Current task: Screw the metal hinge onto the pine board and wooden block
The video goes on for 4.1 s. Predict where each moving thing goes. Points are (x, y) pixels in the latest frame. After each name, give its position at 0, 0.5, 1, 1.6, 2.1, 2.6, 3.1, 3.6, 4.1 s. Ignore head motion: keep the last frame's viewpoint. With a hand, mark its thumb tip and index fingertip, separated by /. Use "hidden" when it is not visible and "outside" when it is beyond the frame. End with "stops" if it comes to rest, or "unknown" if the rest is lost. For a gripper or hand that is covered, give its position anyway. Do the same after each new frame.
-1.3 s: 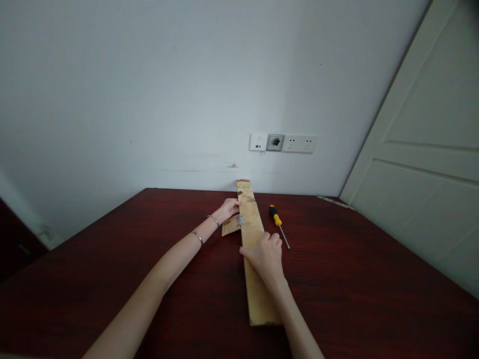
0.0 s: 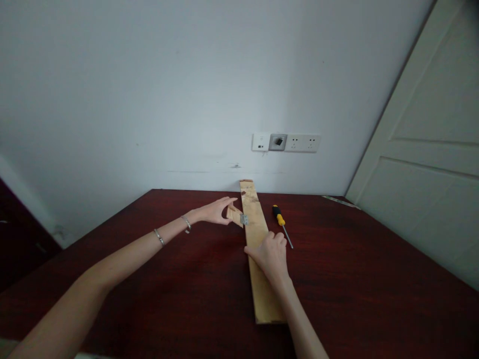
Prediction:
small wooden block with hinge: (235, 215) (254, 220) (254, 222) (253, 222) (251, 220) (243, 222) (234, 224) (319, 232) (319, 232)
left hand: (230, 222)/(240, 201) (258, 223)/(267, 203) (259, 224)/(267, 209) (261, 227)/(269, 218) (258, 222)/(268, 201) unknown

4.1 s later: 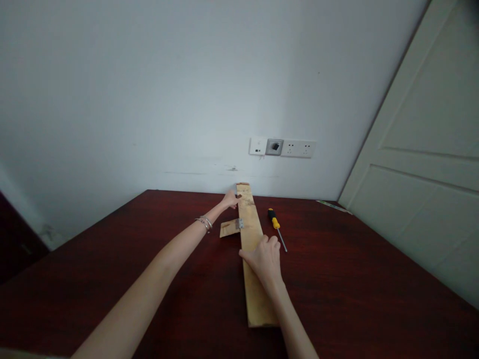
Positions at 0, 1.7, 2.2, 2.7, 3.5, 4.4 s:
long pine board: (252, 239) (343, 255) (340, 256) (337, 256) (340, 253) (340, 253)
right hand: (244, 250)/(261, 243) (345, 268)/(360, 259) (342, 267)/(357, 261) (341, 265)/(355, 259) (342, 265)/(355, 258) (272, 218)/(280, 216)

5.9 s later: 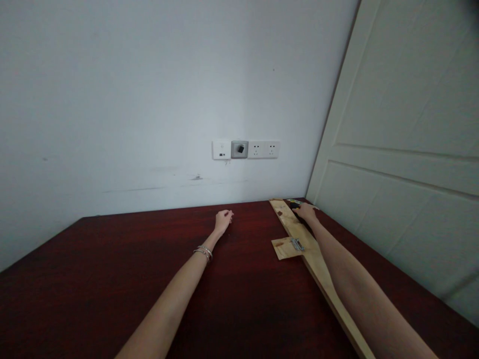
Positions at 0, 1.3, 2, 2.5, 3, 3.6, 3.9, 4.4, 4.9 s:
long pine board: (313, 258) (316, 261) (317, 268) stops
left hand: (231, 211)/(234, 216) (232, 213)/(234, 217) (230, 213)/(233, 215) (201, 219)/(204, 221) (188, 230)/(188, 224) (190, 233)/(192, 227) (190, 233)/(191, 227) (189, 234)/(191, 227) (199, 217)/(200, 217)
right hand: (294, 205)/(297, 202) (312, 271)/(324, 266) (301, 261)/(313, 246) (231, 245)/(243, 236) (230, 232)/(237, 224) (233, 233)/(237, 226) (234, 234)/(236, 227) (234, 234)/(237, 227) (272, 230)/(270, 214)

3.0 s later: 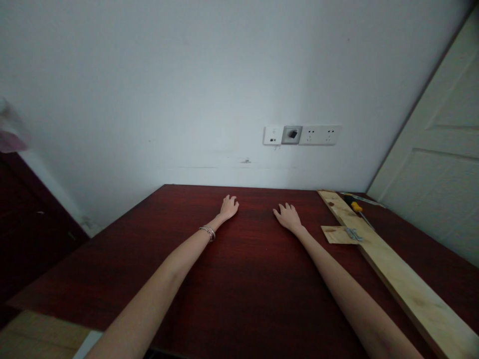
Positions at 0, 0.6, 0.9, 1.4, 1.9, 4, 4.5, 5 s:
long pine board: (376, 249) (376, 249) (376, 249) (376, 249) (376, 249) (340, 234) (280, 233) (257, 241)
left hand: (237, 203)/(236, 199) (239, 205)/(239, 202) (238, 206)/(239, 202) (238, 206)/(238, 202) (247, 193)/(247, 194) unknown
right hand: (274, 210)/(280, 205) (277, 212)/(280, 207) (278, 212)/(280, 208) (278, 212)/(280, 208) (323, 212)/(321, 197) (338, 257)/(363, 237) (269, 253)/(292, 229) (244, 266)/(266, 241)

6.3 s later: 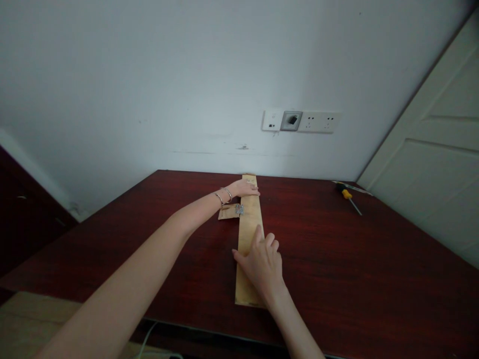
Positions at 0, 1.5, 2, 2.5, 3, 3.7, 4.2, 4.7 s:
yellow and black screwdriver: (347, 194) hidden (336, 176) (282, 160) (254, 172) (249, 176) stops
left hand: (249, 191)/(259, 196) (233, 180)/(239, 178) (234, 184)/(240, 184) (241, 193)/(240, 196) (234, 199)/(239, 197) (230, 224)/(235, 209) stops

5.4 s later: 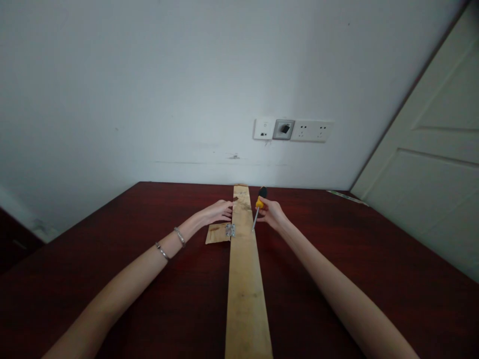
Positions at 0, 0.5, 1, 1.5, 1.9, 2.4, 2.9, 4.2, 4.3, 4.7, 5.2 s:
long pine board: (244, 255) (251, 255) stops
small wooden block with hinge: (218, 233) (218, 233) (218, 233) (218, 233) (218, 233) (229, 231) stops
yellow and black screwdriver: (260, 203) (262, 201) (262, 199) (261, 199) (265, 192) (250, 192) (249, 196) (249, 199) (248, 198) stops
left hand: (238, 206)/(237, 210) (244, 206)/(244, 209) (247, 208)/(248, 211) (249, 209)/(250, 213) (242, 217)/(243, 212) (231, 249)/(235, 219) (229, 250)/(234, 227) stops
right hand: (259, 198)/(260, 203) (262, 195)/(262, 199) (262, 193)/(261, 197) (260, 194)/(261, 198) (265, 187)/(265, 190) (248, 192)/(251, 185) (247, 197)/(248, 188) (243, 187)/(248, 173) (240, 184)/(246, 181) (245, 187)/(239, 170) (239, 188)/(241, 179)

